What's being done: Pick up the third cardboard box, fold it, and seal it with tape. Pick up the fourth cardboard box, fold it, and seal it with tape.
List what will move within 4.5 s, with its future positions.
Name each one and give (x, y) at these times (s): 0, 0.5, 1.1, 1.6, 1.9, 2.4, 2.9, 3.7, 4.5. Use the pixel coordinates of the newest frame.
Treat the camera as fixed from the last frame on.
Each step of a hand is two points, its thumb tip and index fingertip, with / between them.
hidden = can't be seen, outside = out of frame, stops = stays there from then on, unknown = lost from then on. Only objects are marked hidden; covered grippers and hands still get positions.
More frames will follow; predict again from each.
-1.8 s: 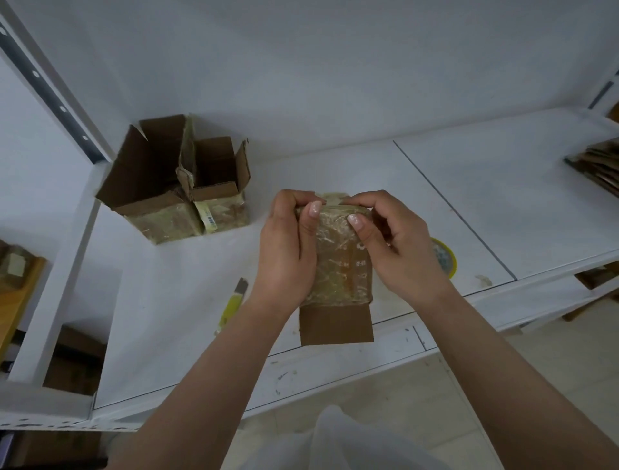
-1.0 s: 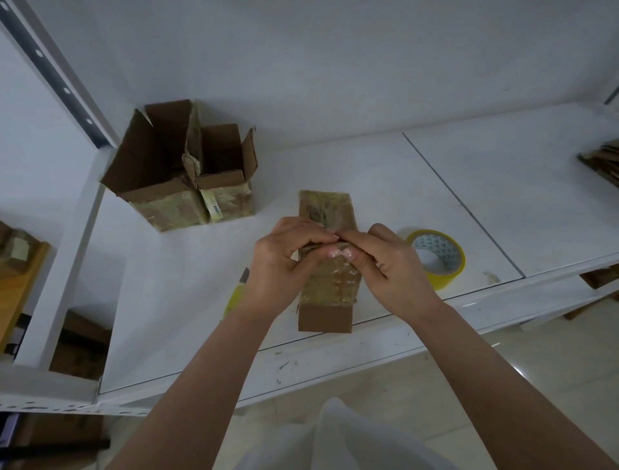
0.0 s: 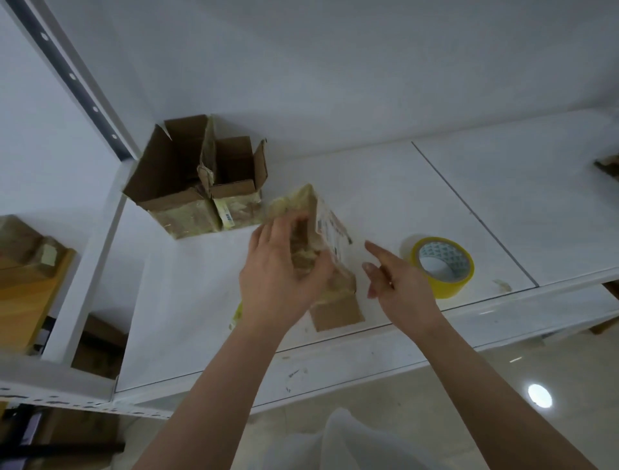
small tape-covered cardboard box with label: (317, 254) (340, 230) (356, 249) (345, 237) (328, 195) (286, 175) stops
left hand: (329, 249)/(306, 215) (298, 227)/(296, 207) (323, 247)/(312, 228) (303, 224)/(296, 211) (250, 194)/(251, 188) (232, 199)/(232, 194) (231, 199)/(233, 196) (525, 236)/(522, 225) outside
right hand: (366, 263)/(362, 240) (381, 253)/(378, 229) (381, 240)/(393, 204) (361, 243)/(380, 207) (337, 197)/(367, 170) (294, 186)/(311, 170) (285, 174)/(311, 162) (548, 252)/(566, 216) outside

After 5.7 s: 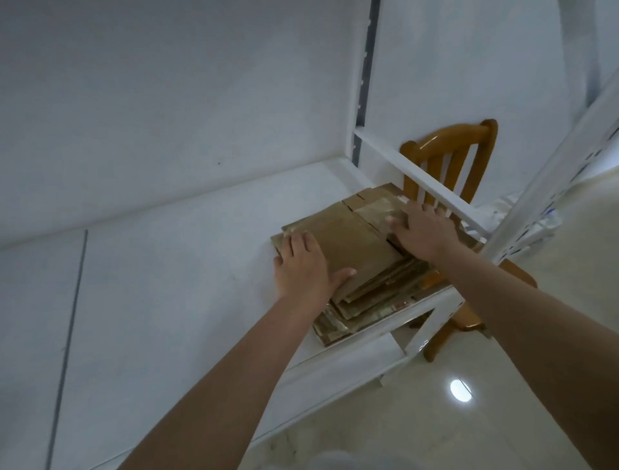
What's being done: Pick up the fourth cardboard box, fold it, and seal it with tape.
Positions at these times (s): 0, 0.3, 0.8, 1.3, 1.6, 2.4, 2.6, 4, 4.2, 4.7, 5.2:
plain brown cardboard box: (353, 237) (352, 237) (356, 238) (349, 215) (316, 218) outside outside outside outside outside outside
left hand: (353, 266)/(301, 229) (348, 272)/(289, 244) (350, 279)/(293, 245) (323, 222)/(294, 198) (267, 229)/(251, 207) outside outside outside outside outside outside
right hand: (388, 217)/(408, 208) (384, 216)/(406, 210) (385, 219)/(417, 203) (390, 195)/(406, 199) (360, 187)/(370, 206) outside/(16, 289) outside outside outside outside outside

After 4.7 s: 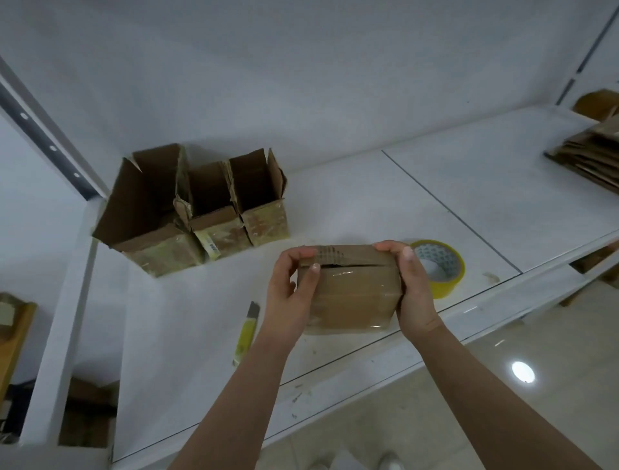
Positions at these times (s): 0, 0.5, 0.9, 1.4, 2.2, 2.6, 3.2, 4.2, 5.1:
plain brown cardboard box: (348, 289) (360, 290) (359, 289) (361, 291) (356, 294) (356, 294) (356, 294) (348, 295) (350, 295)
yellow tape roll: (436, 267) (436, 267) (429, 267) (422, 226) (370, 233) (375, 229) (372, 246) (348, 250) (342, 248)
left hand: (314, 265)/(317, 255) (361, 253)/(361, 236) (358, 247)/(357, 238) (359, 245)/(356, 221) (313, 215)/(328, 204) (301, 213)/(320, 206) (274, 246)/(288, 241) (290, 278)/(294, 276) (310, 263)/(323, 243)
right hand: (397, 249)/(375, 249) (380, 258)/(372, 255) (428, 291)/(419, 274) (409, 225)/(418, 235) (366, 232)/(371, 240) (376, 201)/(360, 216) (329, 215)/(368, 227) (325, 202)/(339, 234) (357, 209)/(340, 243)

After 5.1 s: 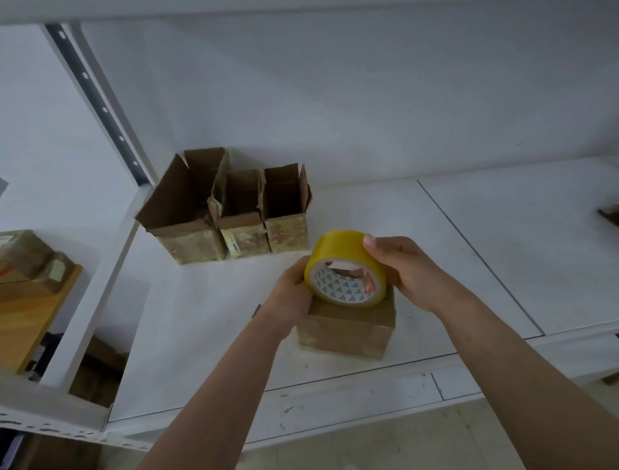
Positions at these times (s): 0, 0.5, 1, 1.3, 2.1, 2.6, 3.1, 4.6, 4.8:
plain brown cardboard box: (346, 318) (349, 313) (348, 333) (339, 323) (336, 320) (340, 326) (333, 326) (354, 299) (352, 299)
yellow tape roll: (345, 270) (458, 329) (436, 354) (421, 334) (420, 336) (419, 335) (443, 342) (461, 352) (449, 346)
yellow utility knife: (256, 312) (256, 312) (256, 312) (255, 316) (253, 324) (394, 280) (389, 289) (379, 311) (369, 310)
left hand: (317, 278)/(333, 262) (318, 262)/(335, 264) (340, 296)/(336, 282) (340, 294)/(330, 273) (239, 325)/(240, 333) (385, 270)/(388, 297) (379, 280)/(377, 309) (360, 322)/(373, 316) (356, 326)/(381, 301)
right hand: (363, 236)/(344, 265) (410, 286)/(448, 306) (388, 320)/(429, 334) (379, 307)/(415, 321) (382, 308)/(411, 321) (383, 307)/(411, 319) (405, 315)/(408, 306) (434, 299)/(432, 313) (421, 294)/(416, 306)

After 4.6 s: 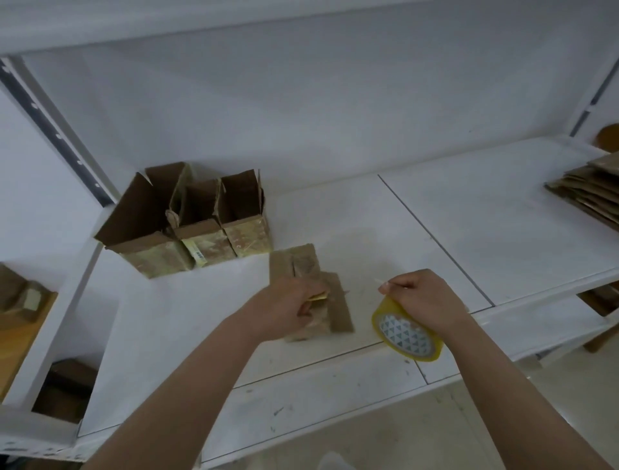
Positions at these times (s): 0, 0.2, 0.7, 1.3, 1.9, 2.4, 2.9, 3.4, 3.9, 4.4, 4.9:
plain brown cardboard box: (306, 291) (304, 291) (287, 290) (287, 290) (287, 290) (287, 290) (299, 289) (305, 288) stops
yellow tape roll: (406, 329) (392, 324) (367, 325) (381, 318) (382, 326) (371, 335) (374, 332) (410, 333) (407, 337) (421, 343) (420, 342)
yellow utility knife: (315, 297) (307, 296) (309, 268) (212, 297) (243, 314) (270, 290) (304, 259) (327, 284) (347, 305) (329, 280) (318, 270)
left hand: (313, 312)/(325, 304) (310, 316)/(331, 290) (346, 270)/(330, 288) (236, 289)/(232, 315) (260, 304)/(261, 328) (269, 306)/(277, 344) (305, 257)/(307, 287) (328, 277)/(318, 304) (344, 296)/(326, 311) (331, 298)/(318, 295) (329, 281)/(293, 250)
right hand: (380, 283)/(378, 295) (364, 279)/(362, 290) (339, 272)/(331, 279) (331, 287)/(350, 294) (337, 301)/(357, 306) (329, 305)/(346, 307) (331, 305)/(348, 307) (360, 303)/(368, 304) (363, 298)/(370, 310) (381, 299)/(387, 309) (382, 298)/(389, 309)

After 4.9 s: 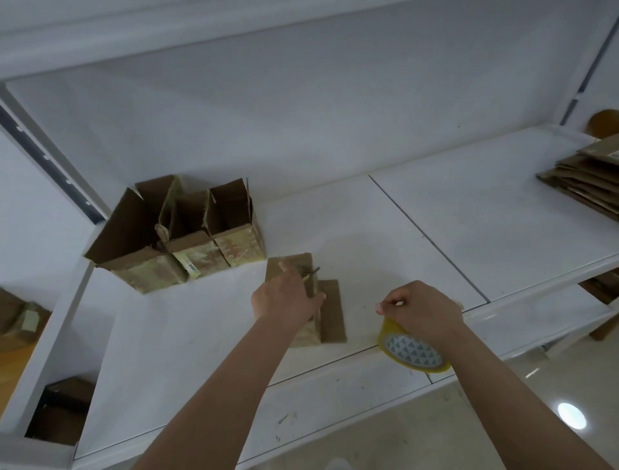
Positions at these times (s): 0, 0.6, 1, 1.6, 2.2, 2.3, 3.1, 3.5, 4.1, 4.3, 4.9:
plain brown cardboard box: (298, 298) (298, 312) (277, 300) (251, 310) (251, 310) (251, 310) (251, 310) (251, 310) (248, 312) (249, 312) (252, 308)
yellow tape roll: (414, 344) (404, 319) (382, 319) (339, 329) (319, 328) (335, 328) (330, 341) (332, 342) (329, 342) (332, 340) (365, 337)
yellow utility knife: (307, 277) (331, 281) (277, 315) (249, 291) (239, 302) (218, 300) (214, 341) (225, 348) (268, 287) (270, 286) (297, 318)
left hand: (320, 286)/(283, 257) (344, 287)/(318, 275) (284, 324)/(303, 289) (272, 275)/(276, 299) (258, 288)/(245, 313) (234, 289)/(223, 316) (225, 329)/(217, 360) (230, 337)/(225, 360) (272, 283)/(271, 317) (269, 283)/(272, 311) (303, 308)/(282, 332)
right hand: (374, 301)/(381, 311) (379, 271)/(381, 284) (350, 275)/(349, 284) (301, 288)/(298, 295) (307, 287)/(298, 280) (307, 286)/(308, 288) (283, 314)/(303, 318) (283, 315)/(304, 319) (284, 316)/(300, 321) (302, 319)/(297, 312) (319, 309)/(320, 318)

